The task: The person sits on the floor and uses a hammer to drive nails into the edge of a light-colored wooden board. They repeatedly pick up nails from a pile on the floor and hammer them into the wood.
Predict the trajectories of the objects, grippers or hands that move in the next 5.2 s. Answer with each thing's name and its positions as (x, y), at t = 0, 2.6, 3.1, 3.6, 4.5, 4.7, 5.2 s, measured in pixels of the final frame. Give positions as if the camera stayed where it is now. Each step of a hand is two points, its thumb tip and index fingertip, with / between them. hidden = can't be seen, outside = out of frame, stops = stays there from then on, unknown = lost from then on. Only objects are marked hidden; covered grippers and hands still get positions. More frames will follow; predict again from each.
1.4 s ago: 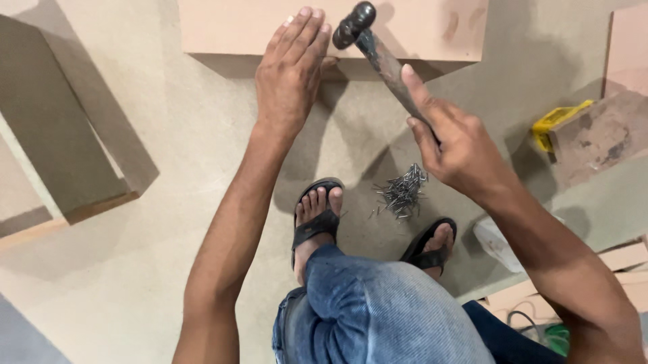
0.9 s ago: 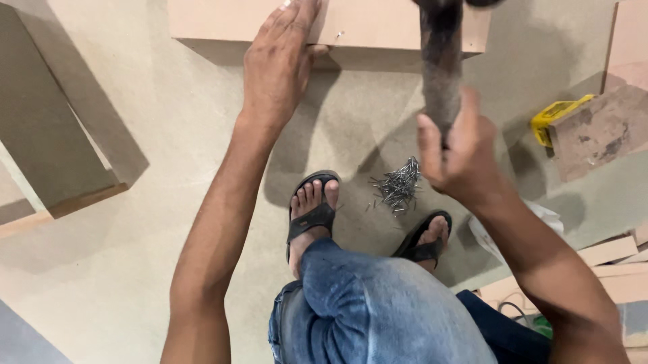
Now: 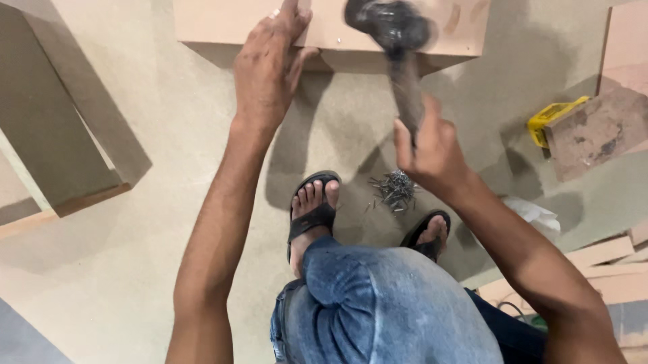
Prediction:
ball-peen hammer with wooden handle: (407, 91) (443, 76) (439, 78) (446, 91) (448, 88) (446, 85) (422, 67)
right hand: (396, 124)/(410, 97) (429, 89)/(430, 83) (424, 89)/(426, 84) (435, 88)/(437, 88) (436, 85)/(439, 74) (434, 85)/(435, 71) (407, 80)/(406, 72)

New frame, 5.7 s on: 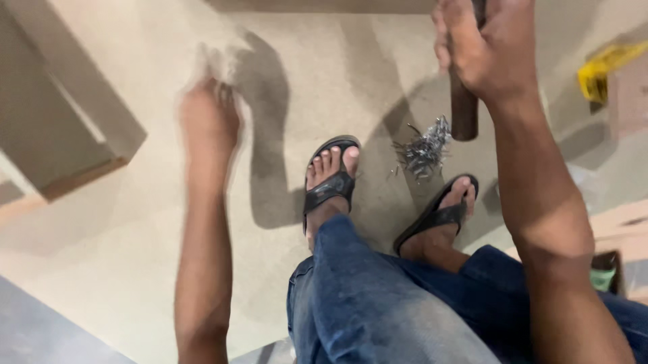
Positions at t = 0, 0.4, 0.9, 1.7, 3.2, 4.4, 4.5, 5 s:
ball-peen hammer with wooden handle: (468, 20) (493, 54) (566, 85) (577, 66) outside outside outside outside
left hand: (244, 96)/(240, 75) (406, 133)/(414, 129) (376, 60)/(388, 49) (433, 125)/(436, 114) outside outside outside outside
right hand: outside/(447, 19) (473, 27)/(466, 59) (555, 63)/(543, 82) (575, 48)/(562, 58) (357, 22)/(360, 8) (331, 12)/outside (325, 18)/outside outside

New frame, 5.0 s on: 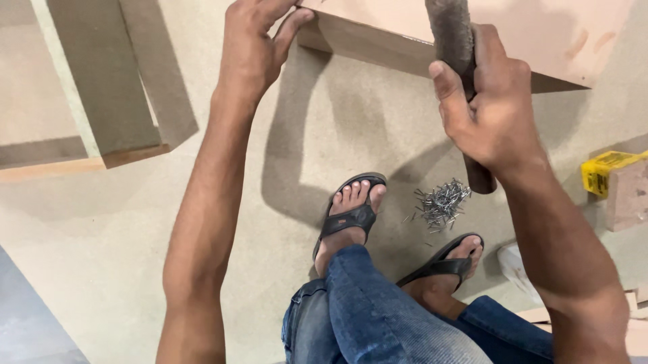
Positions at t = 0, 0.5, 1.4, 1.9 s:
ball-peen hammer with wooden handle: (454, 45) (456, 42) (401, 56) (406, 60)
left hand: (310, 13)/outside (301, 9)/outside (296, 16)/outside unknown
right hand: (434, 67)/(449, 52) (433, 78)/(449, 52) (406, 87)/(422, 63) (393, 92)/(413, 66)

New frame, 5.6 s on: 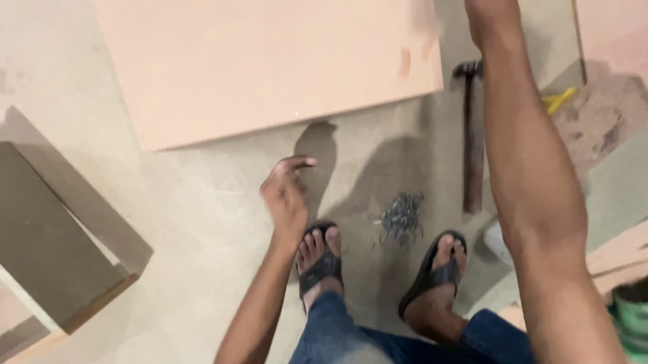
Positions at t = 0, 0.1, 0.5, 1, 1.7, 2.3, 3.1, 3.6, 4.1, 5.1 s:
ball-peen hammer with wooden handle: (473, 131) (473, 131) (473, 131) (473, 131) (473, 131) (473, 131) (473, 131) (473, 131) (586, 217) outside
light-colored wooden box with board top: hidden hidden outside outside (306, 101) stops
left hand: (288, 160)/(308, 161) (266, 165)/(284, 157) (275, 154)/(284, 150) outside/(159, 15) (398, 175)/(384, 181) (395, 218)/(397, 209) (390, 217)/(394, 210) (400, 206)/(405, 206) (420, 113)/(415, 111) (425, 109)/(427, 101)

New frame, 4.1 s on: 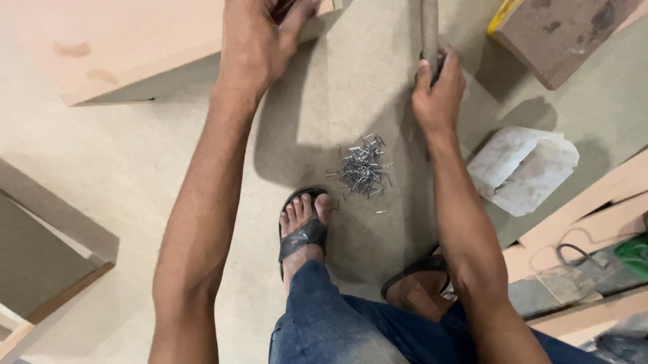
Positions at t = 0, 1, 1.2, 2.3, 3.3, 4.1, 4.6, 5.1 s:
ball-peen hammer with wooden handle: (429, 45) (445, 32) (423, 33) (460, 31) (402, 42) (391, 59) (378, 60) (362, 64)
left hand: (309, 2)/(306, 2) outside outside (325, 15)/outside (320, 15)/outside (321, 13)/outside (319, 14)/outside (316, 23)/outside
right hand: (427, 61)/(435, 49) (443, 81)/(462, 42) (430, 84)/(445, 42) (434, 77)/(448, 54) (391, 97)/(402, 73) (391, 101)/(401, 73) (389, 99)/(399, 71) (380, 101)/(390, 69)

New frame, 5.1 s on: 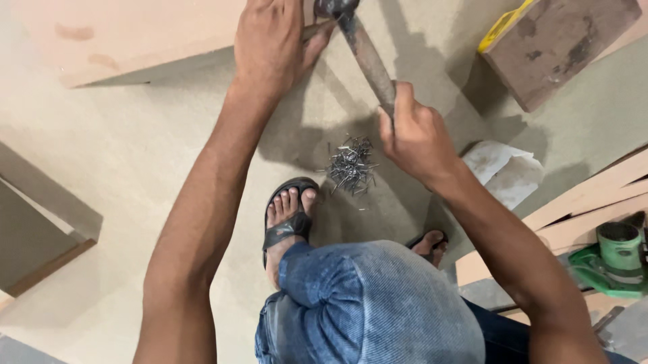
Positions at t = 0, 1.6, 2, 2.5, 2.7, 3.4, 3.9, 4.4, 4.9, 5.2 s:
ball-peen hammer with wooden handle: (375, 73) (406, 63) (442, 72) (400, 81) (399, 73) (369, 36) (299, 44) (281, 57) (241, 73) (229, 74)
small steel nail: hidden hidden hidden hidden hidden (160, 111) (154, 93) (147, 75) (140, 56) (150, 58)
left hand: (328, 32)/outside (213, 65)/(162, 29) (130, 95)/(92, 80) (335, 158)/(345, 148) (332, 161)/(340, 146) (159, 112)/(153, 108) (139, 60)/(142, 62) (142, 61)/(141, 56) (145, 61)/(137, 62) (151, 62)/(142, 63)
right hand: (385, 110)/(397, 81) (396, 82)/(409, 72) (422, 78)/(429, 77) (385, 76)/(388, 82) (385, 72)/(387, 77) (352, 39)/(360, 35) (288, 77)/(299, 75) (280, 99)/(289, 95) (261, 104)/(259, 73) (255, 109)/(247, 68)

